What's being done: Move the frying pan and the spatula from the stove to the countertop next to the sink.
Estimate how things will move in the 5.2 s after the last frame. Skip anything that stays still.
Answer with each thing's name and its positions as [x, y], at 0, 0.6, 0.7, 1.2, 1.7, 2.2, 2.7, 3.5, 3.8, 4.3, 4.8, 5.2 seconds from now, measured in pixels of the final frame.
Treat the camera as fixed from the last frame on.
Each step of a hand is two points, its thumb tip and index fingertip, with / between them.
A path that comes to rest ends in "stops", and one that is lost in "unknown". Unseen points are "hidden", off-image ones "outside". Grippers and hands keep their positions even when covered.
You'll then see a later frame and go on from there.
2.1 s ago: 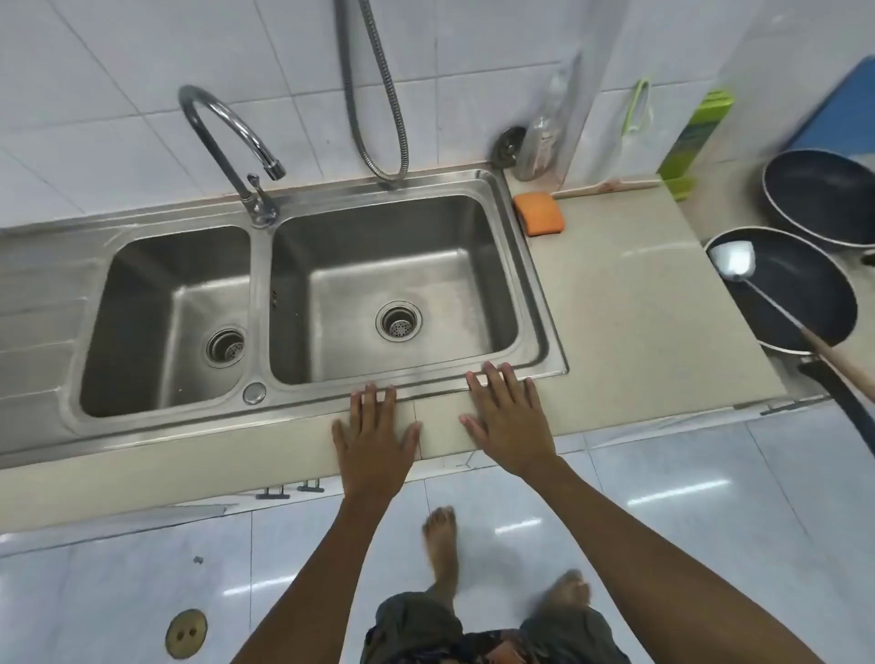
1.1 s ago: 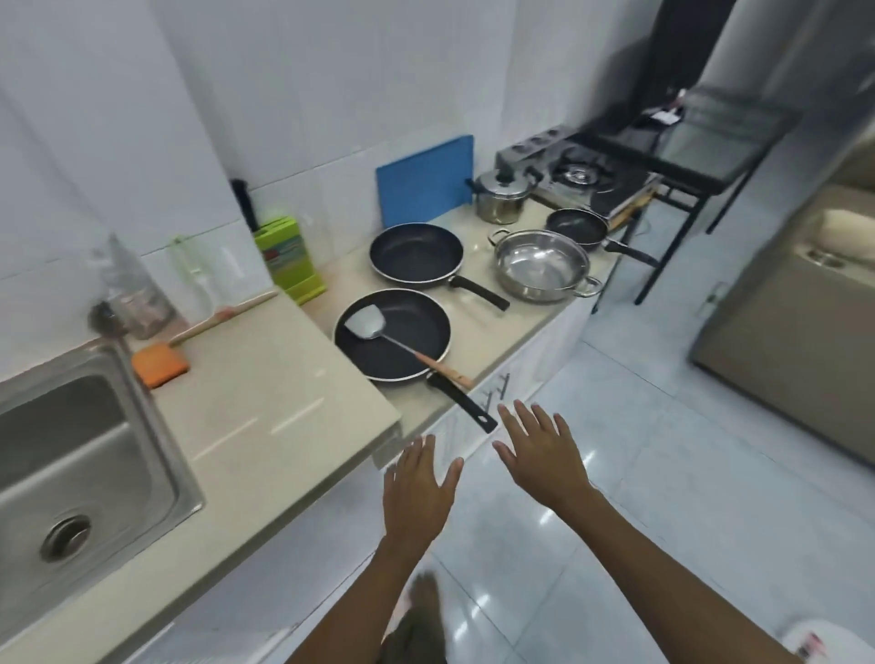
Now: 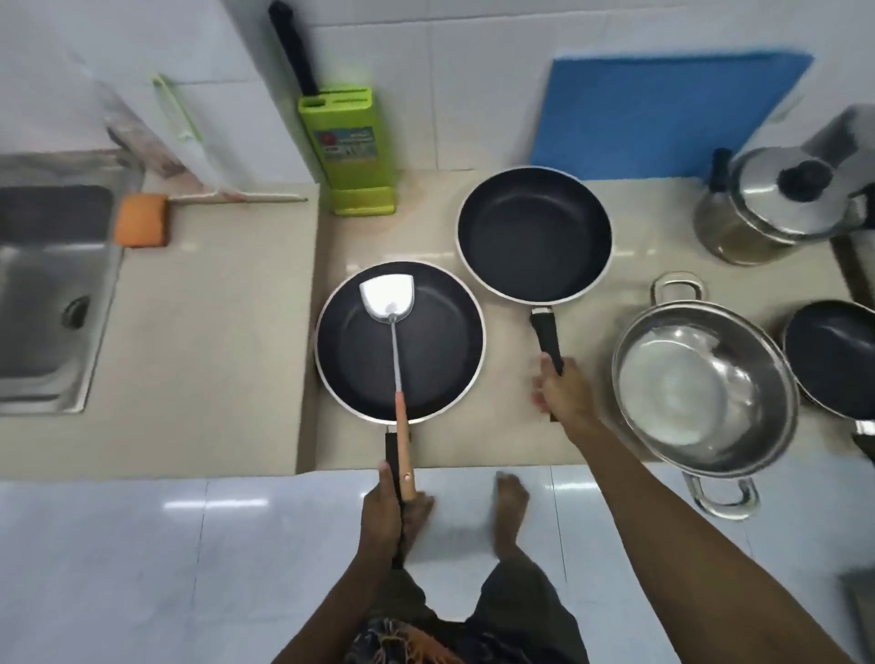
large black frying pan: [401, 342] [407, 340] [400, 336] [160, 351] outside outside outside outside outside outside outside outside
metal spatula with wooden handle: [398, 383] [411, 383] [404, 381] [182, 406] outside outside outside outside outside outside outside outside
large black frying pan: [535, 235] [543, 231] [546, 225] [419, 197] outside outside outside outside outside outside outside outside
left hand: [394, 466]/[416, 506] [405, 477]/[441, 509] [397, 478]/[437, 513] [167, 543]/[233, 568] outside outside outside outside outside outside outside outside
right hand: [544, 354]/[543, 370] [566, 333]/[558, 364] [568, 332]/[561, 366] [447, 392]/[441, 433] outside/[30, 537] outside outside outside outside outside outside outside

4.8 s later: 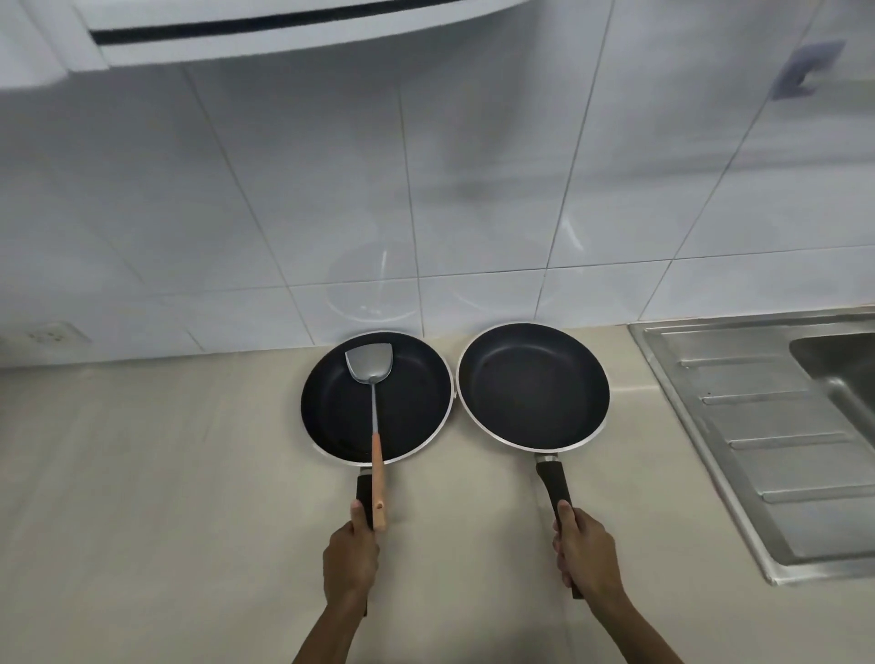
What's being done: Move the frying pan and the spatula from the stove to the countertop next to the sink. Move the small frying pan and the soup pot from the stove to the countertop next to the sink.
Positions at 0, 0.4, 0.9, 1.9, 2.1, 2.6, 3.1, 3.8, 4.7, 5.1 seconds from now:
large black frying pan: [533, 387] [532, 382] [529, 380] [518, 374] stops
left hand: [353, 504]/[379, 550] [356, 493]/[376, 536] [357, 489]/[376, 536] outside outside outside outside outside outside outside
right hand: [565, 505]/[556, 539] [556, 486]/[553, 522] [549, 484]/[548, 523] outside outside outside outside outside outside outside

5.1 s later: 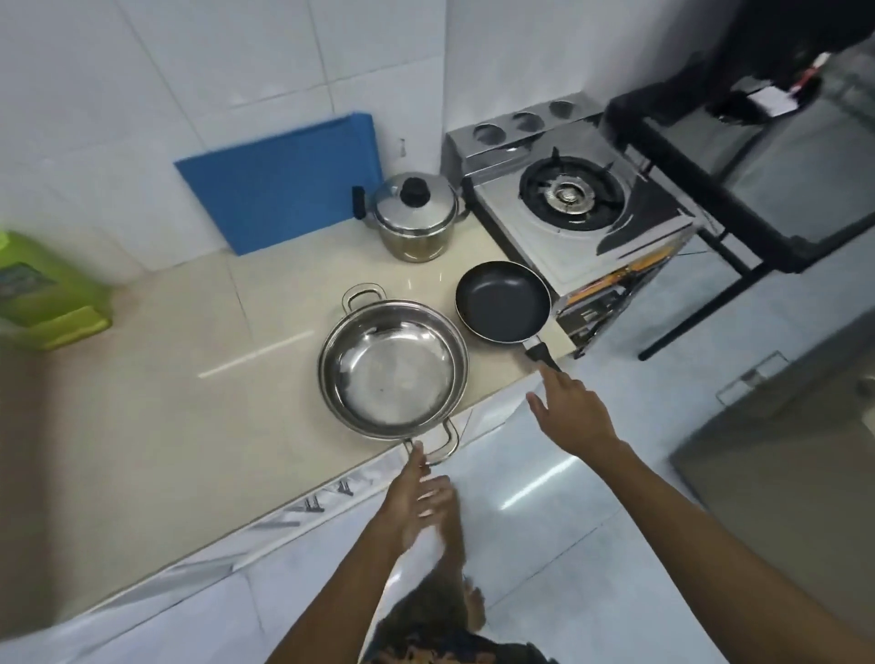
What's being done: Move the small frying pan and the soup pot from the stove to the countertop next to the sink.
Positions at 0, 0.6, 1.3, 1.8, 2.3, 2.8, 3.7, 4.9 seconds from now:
open steel two-handled pot: [392, 370] [394, 367] [275, 452] outside outside hidden hidden outside
small black frying pan: [503, 303] [506, 297] [378, 311] outside outside outside outside outside
left hand: [425, 441]/[441, 466] [433, 421]/[440, 420] [350, 492]/[351, 491] outside outside outside unknown
right hand: [531, 395]/[544, 366] [535, 362]/[537, 344] [454, 362]/[442, 333] [104, 540]/[76, 495] outside outside outside outside

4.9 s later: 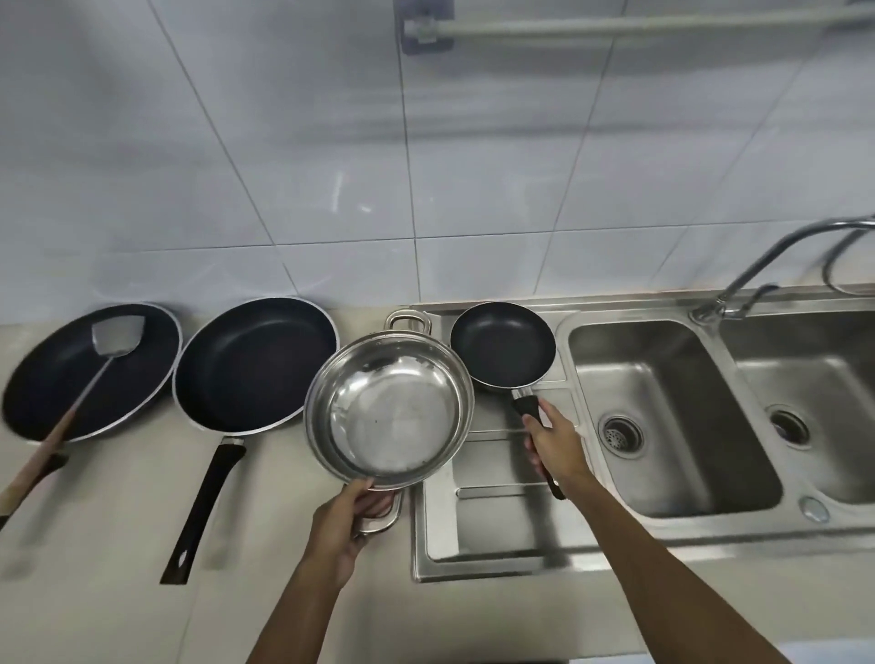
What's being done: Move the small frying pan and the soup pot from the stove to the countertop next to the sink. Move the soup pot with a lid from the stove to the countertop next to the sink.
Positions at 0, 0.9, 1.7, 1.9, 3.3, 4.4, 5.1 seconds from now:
left hand: [376, 482]/[384, 486] [371, 464]/[383, 476] [415, 562]/[427, 578] [571, 638]/[550, 625] outside outside outside
right hand: [529, 420]/[534, 396] [549, 398]/[552, 384] [623, 506]/[624, 480] [693, 617]/[688, 566] outside outside outside

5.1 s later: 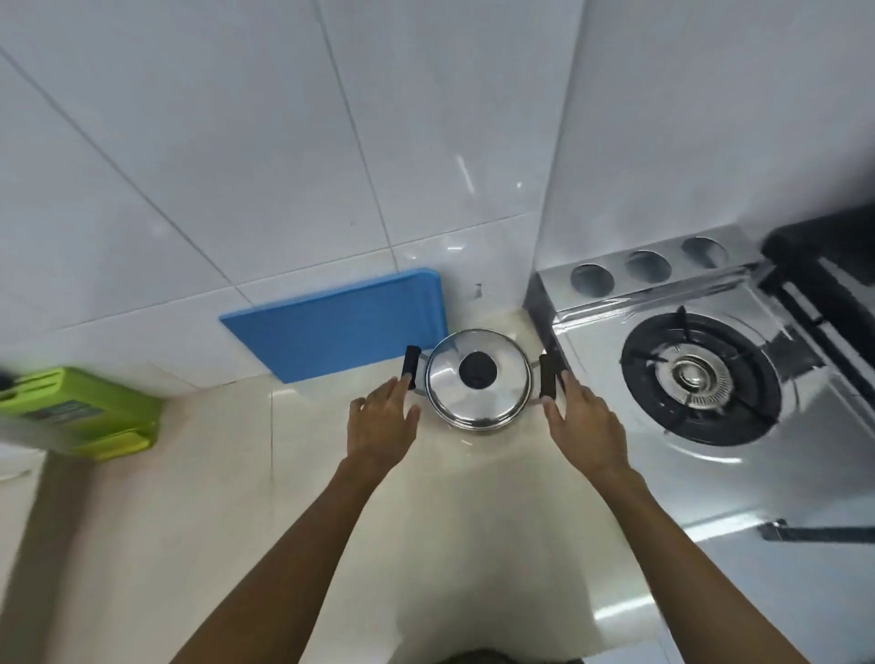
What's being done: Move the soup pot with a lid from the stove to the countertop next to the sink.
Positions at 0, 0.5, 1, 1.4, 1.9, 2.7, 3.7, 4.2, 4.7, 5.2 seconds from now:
lidded steel pot with black handles: [477, 381] [476, 382] [380, 434] outside outside outside outside outside outside outside
left hand: [418, 404]/[405, 375] [411, 378]/[412, 366] [282, 473]/[281, 450] outside unknown
right hand: [547, 401]/[567, 379] [553, 379]/[552, 364] [459, 406]/[455, 385] [38, 592]/[28, 559] outside outside outside outside outside outside

